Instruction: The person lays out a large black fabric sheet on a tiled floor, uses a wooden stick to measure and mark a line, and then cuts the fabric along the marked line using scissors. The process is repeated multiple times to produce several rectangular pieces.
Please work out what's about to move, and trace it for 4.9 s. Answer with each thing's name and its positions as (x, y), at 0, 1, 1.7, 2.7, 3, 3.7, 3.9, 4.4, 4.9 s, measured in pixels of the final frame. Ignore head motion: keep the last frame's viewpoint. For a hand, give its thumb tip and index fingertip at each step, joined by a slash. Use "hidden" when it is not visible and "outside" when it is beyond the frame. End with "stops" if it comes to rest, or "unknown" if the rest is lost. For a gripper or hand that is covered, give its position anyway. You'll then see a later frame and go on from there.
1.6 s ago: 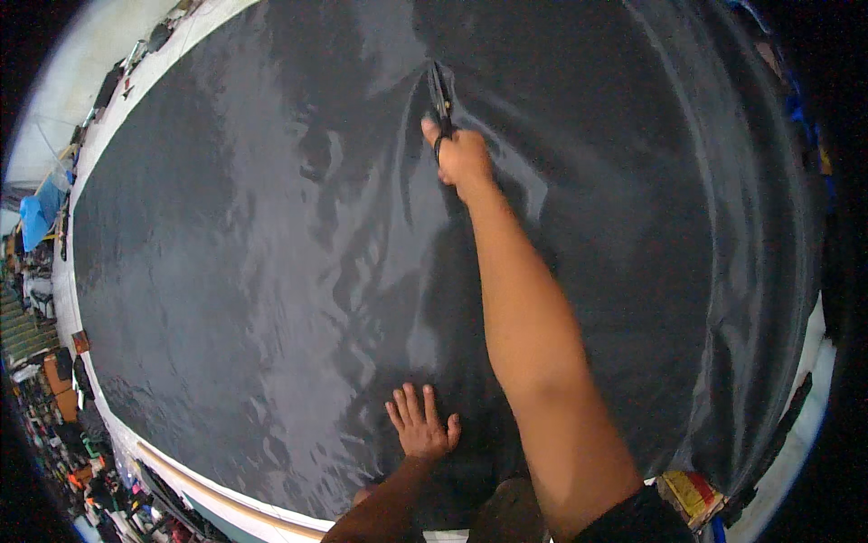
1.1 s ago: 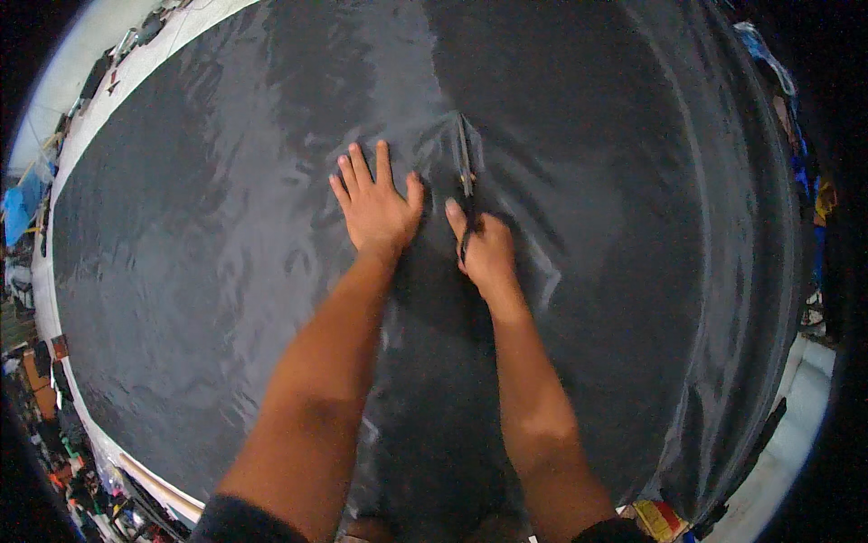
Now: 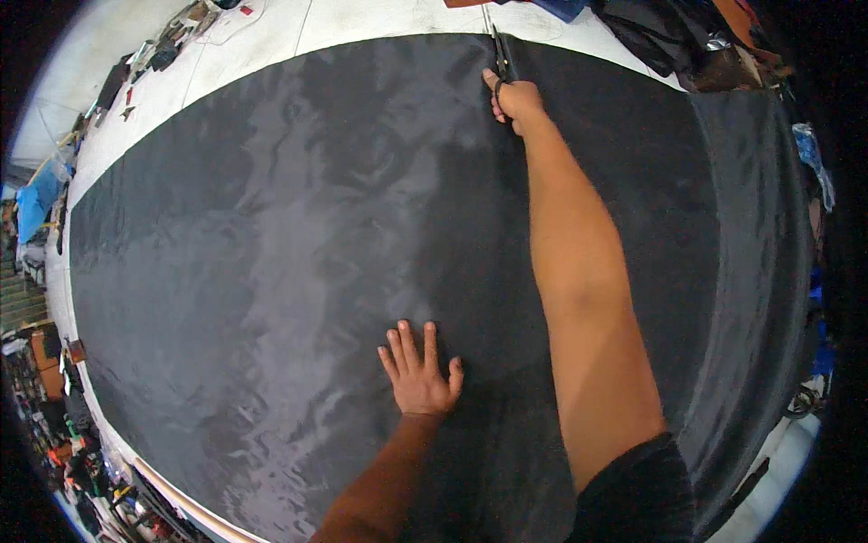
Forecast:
black-handled scissors: (500, 68) (569, 439) outside outside stops
long black fabric sheet from a roll: (665, 271) (665, 271) (665, 271) (665, 271) (615, 499) outside hidden hidden hidden
left hand: (454, 359)/(427, 323) (415, 319)/(394, 287) (324, 533)/(313, 526) outside outside outside outside unknown
right hand: (484, 71)/(494, 98) (548, 457)/(577, 460) outside outside/(510, 542) outside outside unknown

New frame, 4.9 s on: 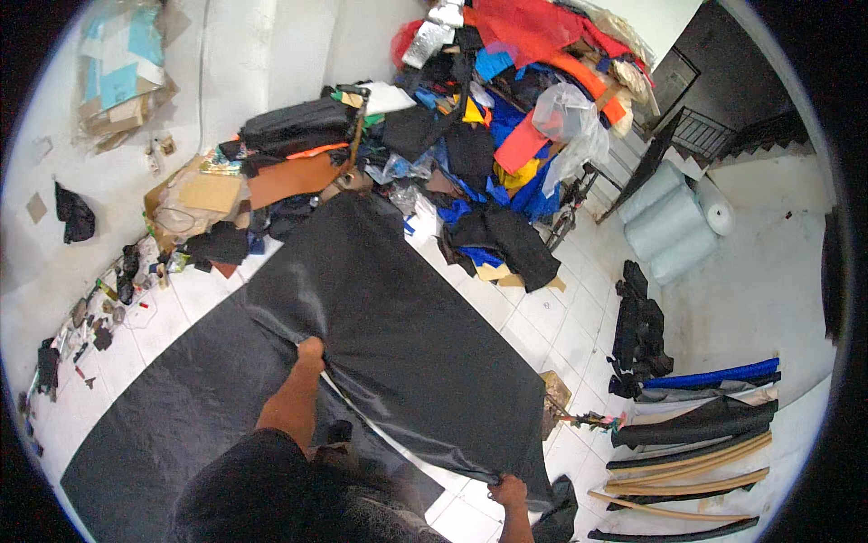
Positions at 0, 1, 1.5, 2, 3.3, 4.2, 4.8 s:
long black fabric sheet from a roll: (393, 333) (318, 440) (255, 478) (197, 535) outside (168, 538) (176, 531)
left hand: (316, 339)/(316, 340) (166, 472)/(171, 468) (123, 511)/(128, 507) unknown
right hand: (488, 489)/(502, 482) outside outside unknown

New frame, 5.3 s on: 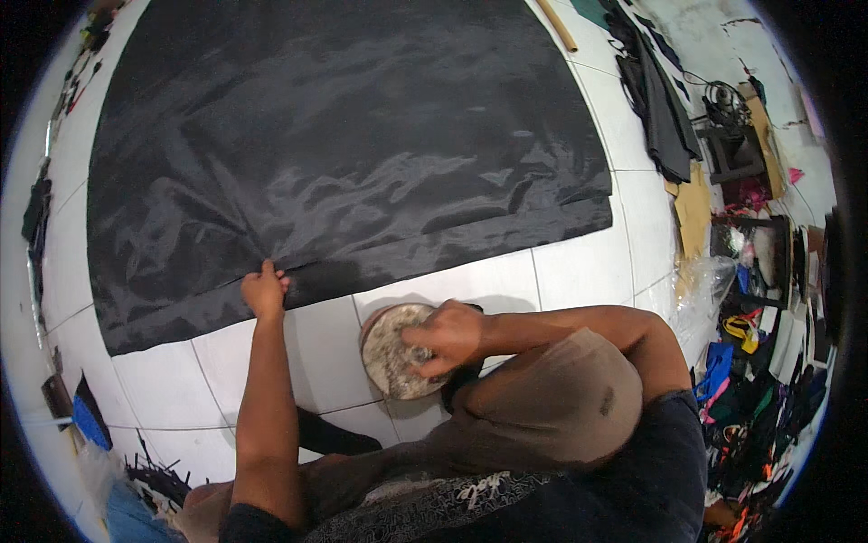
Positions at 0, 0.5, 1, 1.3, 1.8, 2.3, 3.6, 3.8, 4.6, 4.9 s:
long black fabric sheet from a roll: (339, 129) (344, 111) (358, 120) (359, 119) (361, 150) (343, 182) (308, 134) (302, 133) (296, 96) (337, 165)
left hand: (267, 260)/(273, 271) (246, 290)/(249, 299) (240, 305)/(243, 317) (239, 309)/(241, 319) (237, 314)/(240, 321) (243, 315)/(246, 325) (171, 328)/(177, 336) (173, 328)/(179, 333) (182, 281)/(157, 283) (225, 257)/(196, 239)
right hand: (421, 369)/(419, 340) (400, 280)/(414, 263) (587, 223)/(589, 227) (599, 213)/(606, 217) (601, 216)/(603, 219) (595, 204)/(607, 206) (456, 246)/(451, 224) (461, 243)/(454, 222) (457, 254)/(452, 226) (449, 255)/(447, 227)

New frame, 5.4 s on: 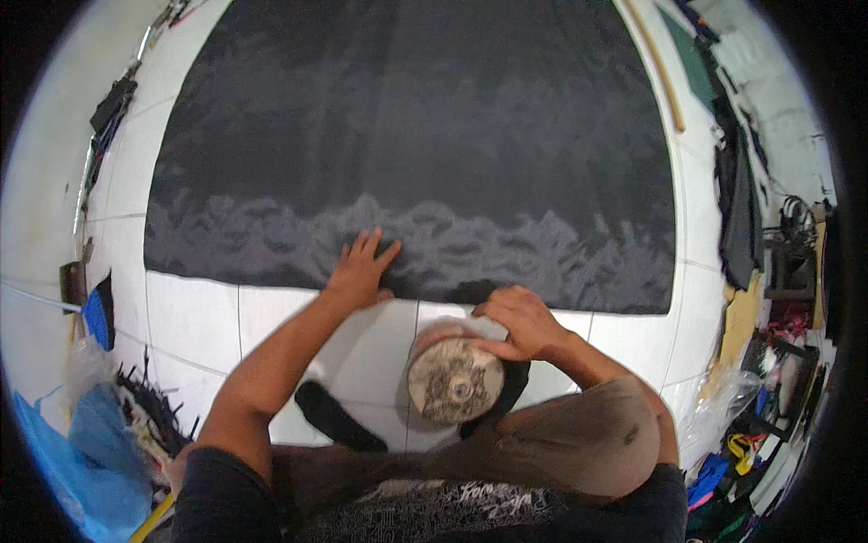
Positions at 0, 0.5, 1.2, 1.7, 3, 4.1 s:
rusty red tin can weight: (454, 375) (459, 365) (486, 258) stops
left hand: (388, 296)/(394, 244) (383, 293)/(395, 240) (377, 301)/(388, 249) (415, 378)/(390, 313) unknown
right hand: (481, 346)/(484, 315) (469, 382)/(477, 362) (489, 268)/(506, 253) (570, 491)/(573, 463) (791, 262)/(784, 273) (752, 58)/(752, 62)

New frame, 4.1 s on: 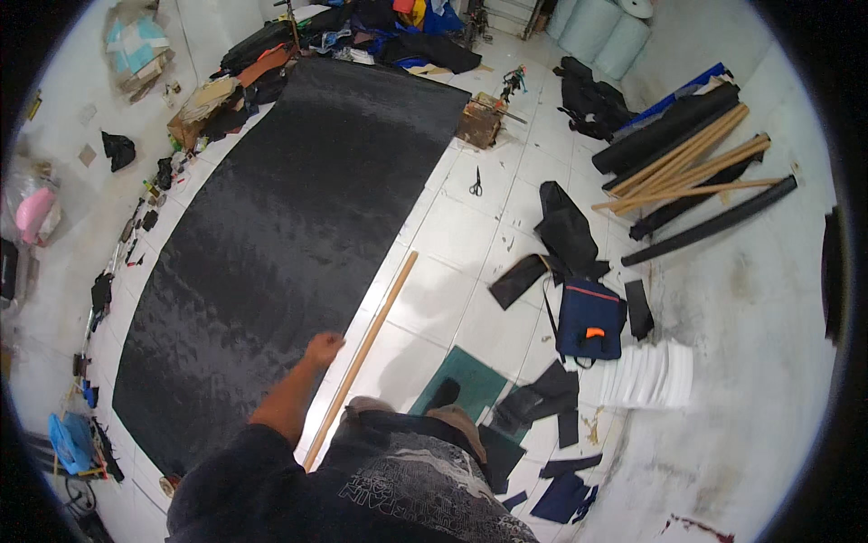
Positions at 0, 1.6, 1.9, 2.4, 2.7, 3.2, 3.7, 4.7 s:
long black fabric sheet from a roll: (285, 244) (285, 244) (285, 244) (375, 202) (371, 206) (366, 208) (330, 218) (330, 218)
long tan stick: (364, 353) (364, 353) (364, 353) (364, 353) (364, 353) (364, 353) (364, 353) (326, 310)
left hand: (341, 343)/(337, 342) (538, 196)/(547, 204) (384, 228)/(382, 233) (364, 295)/(362, 312) (367, 288)/(363, 305) (372, 282)/(359, 292) (378, 271)/(363, 285) (351, 275)/(349, 286)
right hand: (474, 494)/(472, 496) (529, 141)/(537, 152) (428, 163)/(422, 162) (430, 183)/(424, 182) (433, 181)/(427, 181) (432, 185)/(427, 184) (428, 194)/(416, 193) (430, 198)/(419, 194)

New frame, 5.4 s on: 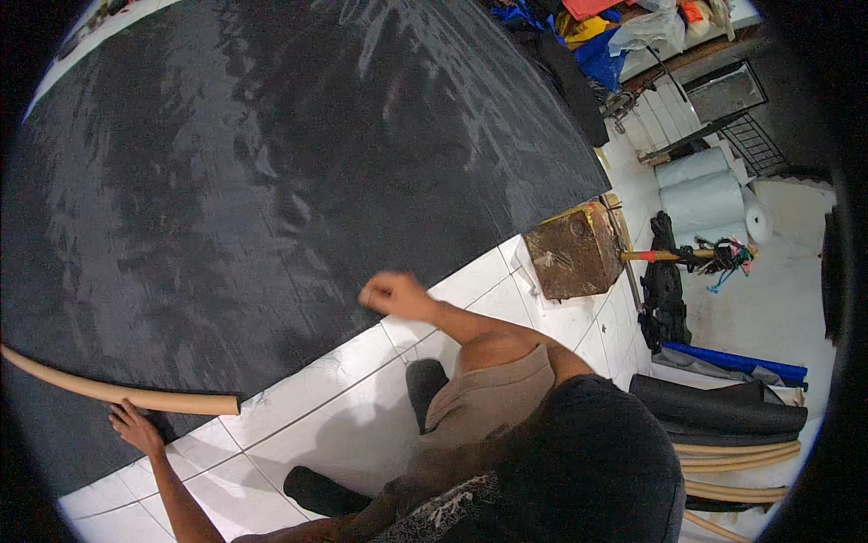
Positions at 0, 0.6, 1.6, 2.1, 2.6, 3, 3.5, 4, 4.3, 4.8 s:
long black fabric sheet from a roll: (271, 190) (271, 189) (96, 262) (96, 262) (96, 262) (96, 262) (96, 262) (121, 249) (104, 282) (96, 278)
long tan stick: (108, 392) (108, 392) (108, 392) (108, 392) (108, 392) (73, 311) (143, 150) (327, 116) (250, 129) (85, 414)
left hand: (133, 410)/(120, 395) (138, 407)/(124, 399) (130, 403)/(116, 392) (138, 406)/(118, 403) (150, 403)/(127, 409) (155, 407)/(131, 413) (149, 416)/(132, 418) (132, 435)/(139, 436) (133, 423)/(142, 427) (139, 436)/(144, 435)
right hand: (379, 303)/(379, 293) (482, 231)/(484, 244) (477, 253)/(484, 244) (421, 291)/(414, 263) (217, 395)/(193, 352) (152, 320)/(131, 298) (230, 222)/(231, 190) (397, 233)/(406, 204) (356, 252)/(360, 219) (218, 380)/(187, 365)

